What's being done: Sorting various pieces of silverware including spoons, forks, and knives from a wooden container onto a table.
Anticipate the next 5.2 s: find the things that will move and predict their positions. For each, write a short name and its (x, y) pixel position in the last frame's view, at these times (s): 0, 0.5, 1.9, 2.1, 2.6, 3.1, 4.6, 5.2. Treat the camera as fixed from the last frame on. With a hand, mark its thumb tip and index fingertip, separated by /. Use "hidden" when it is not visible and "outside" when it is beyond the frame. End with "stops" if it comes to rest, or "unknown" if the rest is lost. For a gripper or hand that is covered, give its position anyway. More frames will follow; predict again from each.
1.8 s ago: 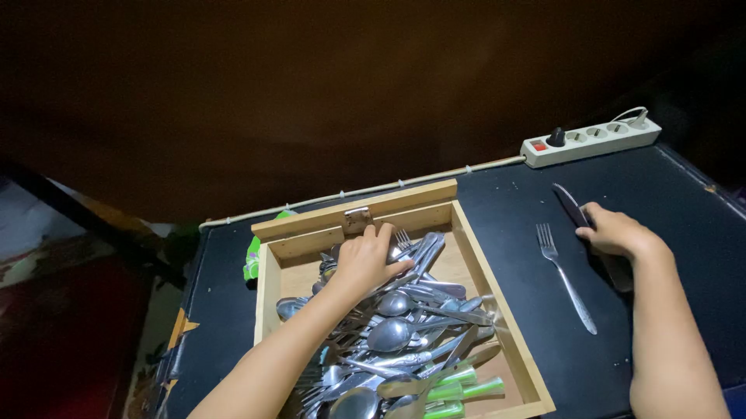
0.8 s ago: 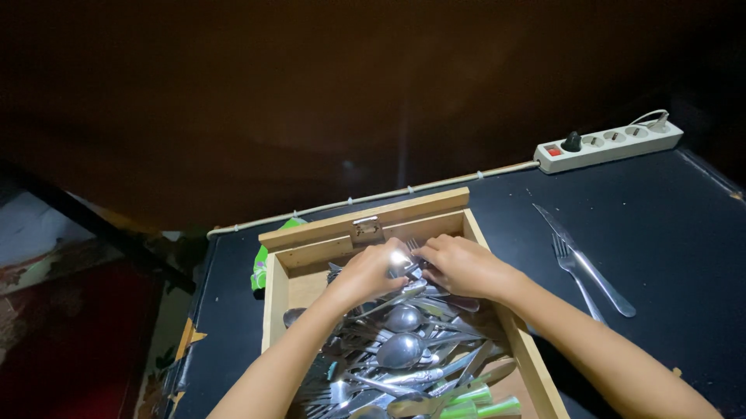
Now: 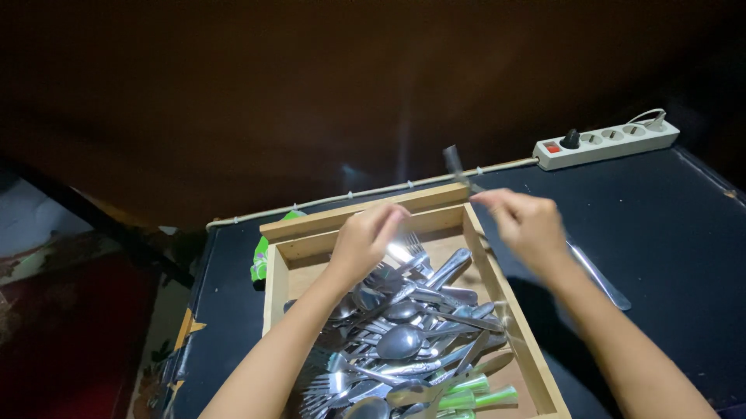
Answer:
steel fork: (485, 196) (602, 213) (598, 248) stops
steel spoon: hidden hidden (458, 294) (465, 291) (535, 263) (580, 245) stops
steel table knife: hidden hidden hidden hidden hidden hidden (448, 259) (630, 197)
left hand: (400, 221)/(406, 216) (411, 263)/(402, 247) (484, 320)/(485, 329) (498, 362)/(495, 357) (398, 231)/(400, 225) (406, 258)/(405, 246) (420, 238)/(426, 198) (442, 305)/(435, 273)
right hand: (488, 201)/(477, 203) (607, 207)/(612, 225) (454, 252)/(428, 239) (452, 246)/(434, 226) (574, 183)/(577, 155) (588, 238)/(571, 198) (441, 264)/(447, 277) (625, 192)/(628, 193)

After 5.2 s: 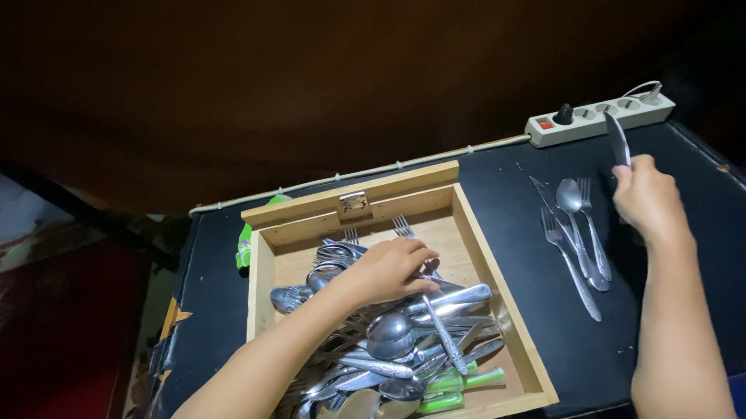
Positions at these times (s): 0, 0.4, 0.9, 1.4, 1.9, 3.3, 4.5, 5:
steel table knife: (628, 175) (625, 210) (597, 222) stops
steel fork: (420, 256) (420, 256) (420, 256) (422, 254) (448, 210) (539, 230) stops
steel fork: hidden hidden hidden hidden hidden (482, 221) hidden (598, 211)
left hand: (438, 288)/(431, 257) (434, 280)/(427, 260) (400, 232)/(411, 221) (399, 258)/(384, 257) (401, 256)/(387, 257) (405, 204)/(413, 192) (392, 228)/(392, 223) (374, 222)/(375, 227)
right hand: (624, 171)/(627, 172) (614, 208)/(622, 190) (606, 181)/(604, 161) (419, 245)/(424, 226) (444, 165)/(438, 163) (472, 216)/(450, 213) (551, 160)/(552, 158) (365, 299)/(361, 272)

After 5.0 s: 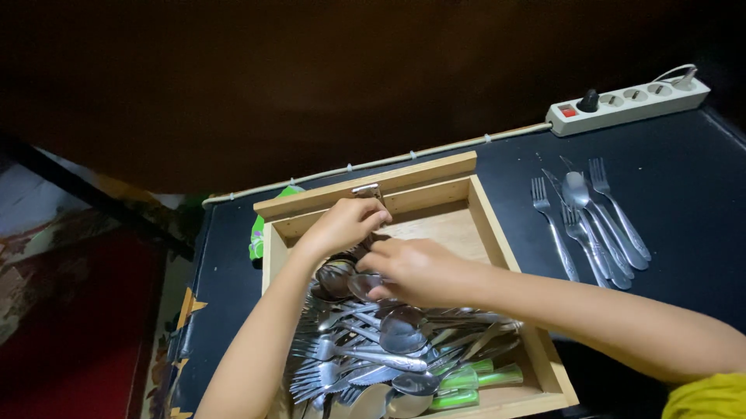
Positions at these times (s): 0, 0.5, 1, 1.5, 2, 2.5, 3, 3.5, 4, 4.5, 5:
steel spoon: (394, 291) (398, 240) (613, 165) (618, 199) (613, 200) (603, 202) stops
steel fork: hidden hidden hidden hidden hidden hidden (425, 286) (476, 207) (464, 214) (643, 185) (611, 204)
left hand: (383, 216)/(384, 221) (388, 211)/(392, 226) (437, 275)/(425, 249) (423, 377)/(465, 281) (445, 310)/(429, 299) (423, 263)/(413, 255) (417, 256)/(409, 250) (431, 255)/(439, 258) (429, 228)/(436, 236) (422, 237)/(436, 234) (405, 209)/(423, 205)
right hand: (374, 295)/(371, 268) (402, 246)/(393, 231) (651, 101)/(621, 113) (597, 165)/(609, 159) (524, 165)/(517, 164) (441, 342)/(426, 305) (438, 304)/(438, 299) (509, 198)/(510, 201) (481, 222)/(482, 223) (651, 184)/(643, 175) (615, 206)/(612, 191)

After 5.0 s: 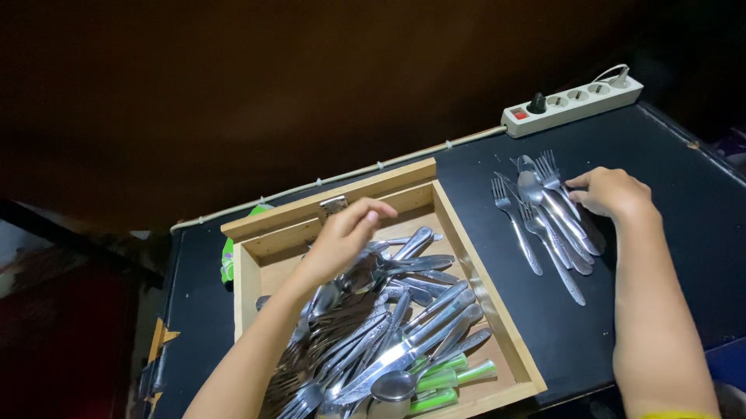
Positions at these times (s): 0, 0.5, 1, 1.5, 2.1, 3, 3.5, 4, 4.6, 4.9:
steel spoon: (362, 250) (357, 231) (561, 157) (496, 224) (491, 230) stops
steel table knife: hidden hidden hidden hidden hidden (433, 234) (625, 159) (604, 193) (593, 202) (583, 210)
steel table knife: hidden hidden hidden hidden hidden (404, 287) (407, 286) (409, 284) (406, 270) (423, 248)
left hand: (375, 217)/(393, 212) (308, 183)/(315, 167) (361, 198)/(375, 185) (341, 192)/(355, 179) (396, 272)/(391, 250) (404, 280)/(394, 275) (421, 291)/(410, 279) (418, 288)/(407, 279) (416, 269)/(408, 271) (417, 262)/(413, 259)
right hand: (575, 198)/(572, 184) (389, 291)/(368, 252) (598, 103)/(573, 131) (472, 200)/(479, 207) (471, 178)/(473, 160) (466, 220)/(471, 217) (682, 175)/(672, 176) (624, 205)/(631, 198) (577, 176)/(579, 158) (417, 245)/(413, 231)

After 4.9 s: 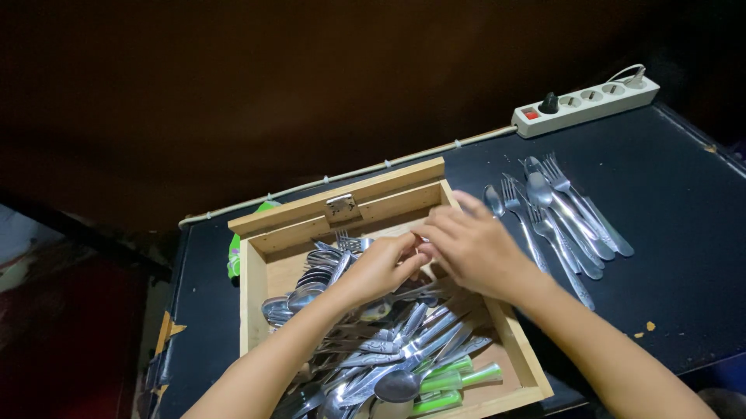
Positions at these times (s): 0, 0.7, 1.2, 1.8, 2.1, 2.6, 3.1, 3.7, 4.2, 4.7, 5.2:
steel table knife: (428, 248) (638, 147) (602, 184) (594, 195) (586, 207) stops
steel fork: (396, 240) (396, 240) (396, 240) (396, 240) (395, 241) (376, 230) (422, 218) (500, 216) (502, 222) (505, 231) (505, 231)
steel tablespoon: hidden hidden hidden hidden hidden hidden hidden hidden hidden (434, 289) (449, 276)
large steel spoon: hidden hidden hidden hidden hidden hidden hidden hidden hidden (432, 290) (442, 271)
round steel soup spoon: hidden hidden hidden hidden hidden hidden hidden hidden hidden (436, 293) (446, 276)
left hand: (421, 262)/(417, 259) (429, 300)/(420, 283) (425, 298)/(420, 282) (400, 262)/(401, 247) (377, 240)/(381, 234) (359, 234)/(356, 227) (394, 225)/(392, 215) (385, 277)/(376, 267) (415, 262)/(414, 260) (466, 351)/(475, 346) (416, 225)/(397, 197)
right hand: (421, 244)/(417, 230) (678, 120)/(669, 145) (624, 197)/(627, 192) (529, 165)/(519, 159) (416, 248)/(421, 235) (402, 236)/(402, 231) (419, 221)/(422, 222) (490, 204)/(500, 191) (471, 201)/(476, 185) (400, 287)/(415, 299) (413, 229)/(415, 242)

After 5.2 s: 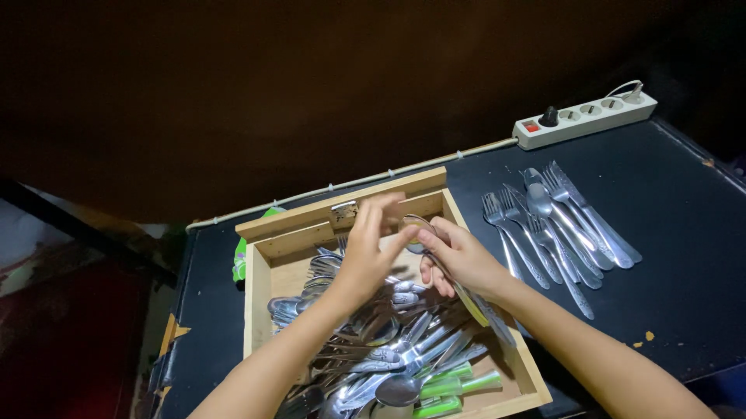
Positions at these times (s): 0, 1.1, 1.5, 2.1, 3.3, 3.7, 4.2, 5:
steel tablespoon: (455, 279) (549, 235) stops
large steel spoon: (449, 275) (412, 254) (429, 264) (539, 186) (590, 254) stops
round steel soup spoon: (452, 279) (409, 256) (423, 268) (399, 259) (480, 203) (618, 194) (593, 200) (600, 204)
left hand: (424, 228)/(406, 200) (387, 218)/(389, 225) (400, 224)/(405, 227) (384, 206)/(395, 205) (408, 214)/(401, 182) (375, 204)/(379, 183) (356, 190)/(366, 177) (357, 191)/(366, 178)
right hand: (420, 232)/(422, 245) (529, 180)/(546, 176) (446, 213)/(440, 208) (544, 142)/(538, 148) (477, 205)/(469, 213) (616, 191)/(612, 183) (591, 203)/(585, 189) (561, 222)/(563, 208)

